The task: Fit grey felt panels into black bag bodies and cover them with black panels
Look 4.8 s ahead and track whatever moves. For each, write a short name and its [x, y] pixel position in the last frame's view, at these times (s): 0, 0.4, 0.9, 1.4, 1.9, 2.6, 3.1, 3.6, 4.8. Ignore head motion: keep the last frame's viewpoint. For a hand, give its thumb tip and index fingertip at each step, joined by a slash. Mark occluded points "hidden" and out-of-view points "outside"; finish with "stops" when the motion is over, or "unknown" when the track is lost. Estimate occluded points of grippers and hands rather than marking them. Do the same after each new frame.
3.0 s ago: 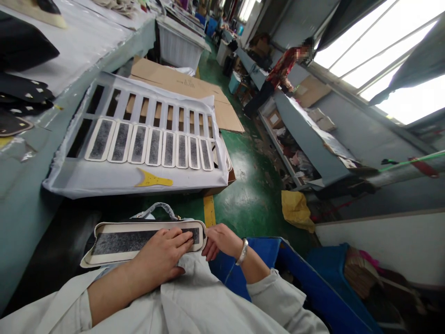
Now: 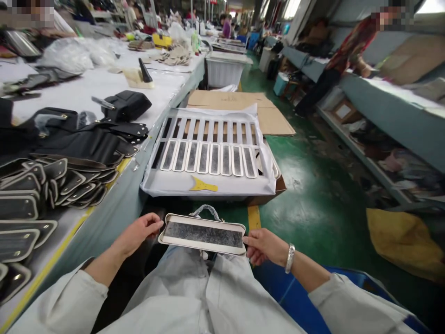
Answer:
black bag with grey felt base panel: [204, 235] [203, 232] [205, 235] [208, 242] [212, 242] [211, 243] [207, 239] [204, 239] [202, 238]
left hand: [166, 219]/[158, 224] [172, 223]/[161, 226] [207, 226]/[216, 224] [222, 233]/[226, 240] [240, 233]/[231, 240] [236, 230]/[230, 237] [204, 229]/[214, 227] [193, 225]/[203, 224] [169, 219]/[175, 218]
right hand: [243, 237]/[249, 246] [238, 236]/[246, 244] [242, 234]/[240, 218] [239, 232]/[240, 237] [243, 237]/[243, 239] [240, 237]/[240, 238] [220, 226]/[212, 226] [211, 225]/[205, 225] [172, 219]/[171, 220]

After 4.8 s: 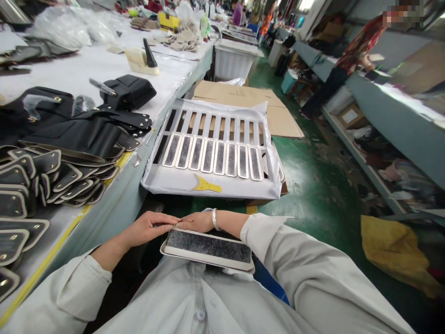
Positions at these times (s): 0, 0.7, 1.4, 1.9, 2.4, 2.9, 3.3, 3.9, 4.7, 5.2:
black bag with grey felt base panel: [207, 249] [211, 249] [213, 250] [212, 249] [211, 254] [209, 248] [205, 245] [203, 239] [207, 246] [208, 239]
left hand: [173, 228]/[179, 225] [224, 277]/[231, 270] [232, 269]/[232, 271] [228, 261]/[230, 253] [204, 263]/[201, 263] [192, 255]/[190, 250] [175, 246]/[175, 250] [157, 243]/[160, 221] [173, 246]/[172, 221] [178, 251]/[177, 214]
right hand: [175, 227]/[173, 226] [252, 271]/[247, 252] [253, 275]/[248, 278] [254, 271]/[257, 250] [232, 289]/[227, 267] [209, 271]/[206, 252] [195, 262]/[192, 243] [167, 245]/[166, 225] [226, 224]/[230, 204] [207, 191]/[207, 185]

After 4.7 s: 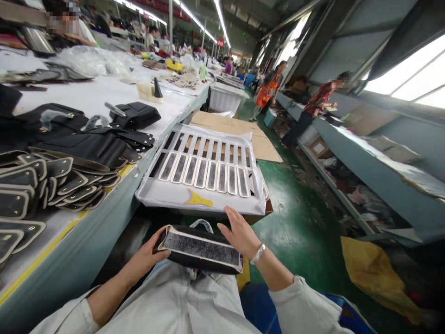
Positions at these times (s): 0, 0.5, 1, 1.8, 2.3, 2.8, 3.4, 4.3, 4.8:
black bag with grey felt base panel: [200, 249] [201, 242] [202, 242] [205, 249] [203, 249] [205, 250] [202, 253] [211, 258] [205, 251]
yellow plastic scraper tool: [198, 199] [196, 197] [208, 214] [242, 263] [245, 258] [244, 259] [242, 262] [251, 288] [257, 306]
left hand: [170, 247]/[169, 226] [173, 253]/[174, 220] [169, 254]/[175, 219] [251, 239]/[243, 258] [244, 228]/[246, 263] [243, 228]/[245, 262] [242, 241]/[236, 253] [247, 255]/[245, 257] [235, 274]/[242, 244]
right hand: [218, 227]/[221, 211] [200, 204]/[200, 198] unknown

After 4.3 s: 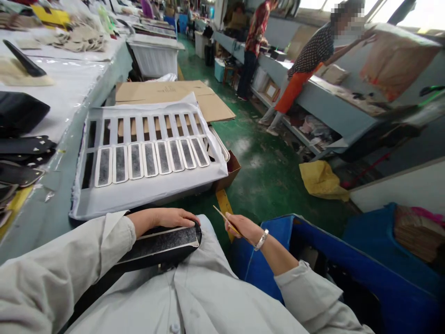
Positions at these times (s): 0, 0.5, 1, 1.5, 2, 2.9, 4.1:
black bag with grey felt base panel: [156, 247] [150, 242] [146, 247] [142, 246] [142, 241] [141, 245] [146, 245]
yellow plastic scraper tool: [213, 247] [220, 261] [211, 249] [205, 248] [198, 242] [196, 255] [214, 221]
left hand: [195, 225]/[199, 226] [191, 246]/[193, 216] [188, 243]/[198, 214] [184, 245]/[195, 217] [186, 252]/[189, 213] [185, 260]/[189, 216] [186, 244]/[188, 220]

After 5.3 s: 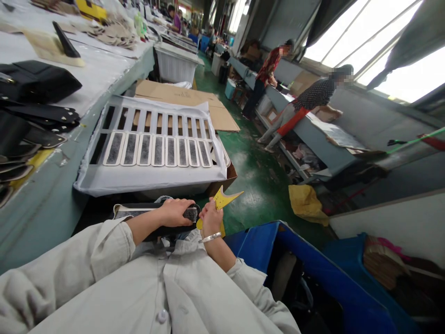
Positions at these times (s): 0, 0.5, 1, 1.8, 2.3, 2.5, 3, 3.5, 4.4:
yellow plastic scraper tool: [220, 203] [213, 199] [184, 198] [138, 198] [127, 200] [131, 200] [147, 204] [172, 195] [114, 250]
left hand: [191, 222]/[195, 204] [192, 220]/[195, 204] [181, 219]/[189, 203] [90, 203]/[127, 199] [91, 204]/[125, 200] [98, 207]/[124, 203] [115, 201]/[128, 199] [111, 212]/[123, 203] [122, 219]/[122, 214]

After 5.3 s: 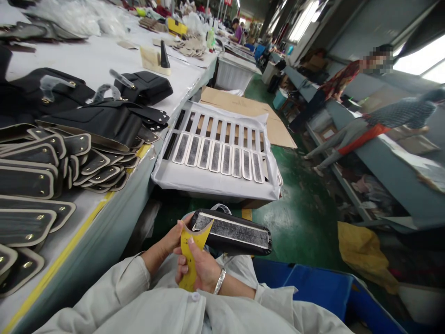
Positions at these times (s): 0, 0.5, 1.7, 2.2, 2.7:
yellow plastic scraper tool: [192, 250] [195, 252] [209, 260] [264, 258] [288, 249]
right hand: [191, 233]/[178, 251] [196, 231]/[181, 248] [208, 240]/[199, 256] [265, 243]/[248, 249] [277, 240]/[266, 239]

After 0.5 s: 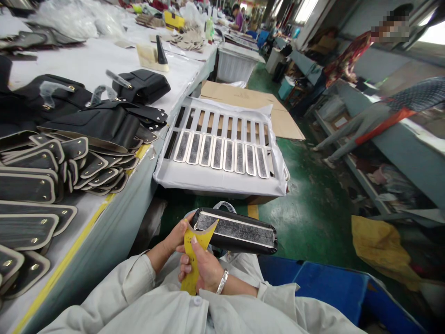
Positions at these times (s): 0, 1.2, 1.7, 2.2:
black bag with grey felt base panel: hidden [237, 237] [226, 235] [234, 239]
yellow plastic scraper tool: [195, 252] [208, 260] [265, 260] [292, 250]
right hand: [195, 231]/[180, 249] [207, 240]/[198, 256] [266, 244]/[249, 250] [280, 241]/[269, 239]

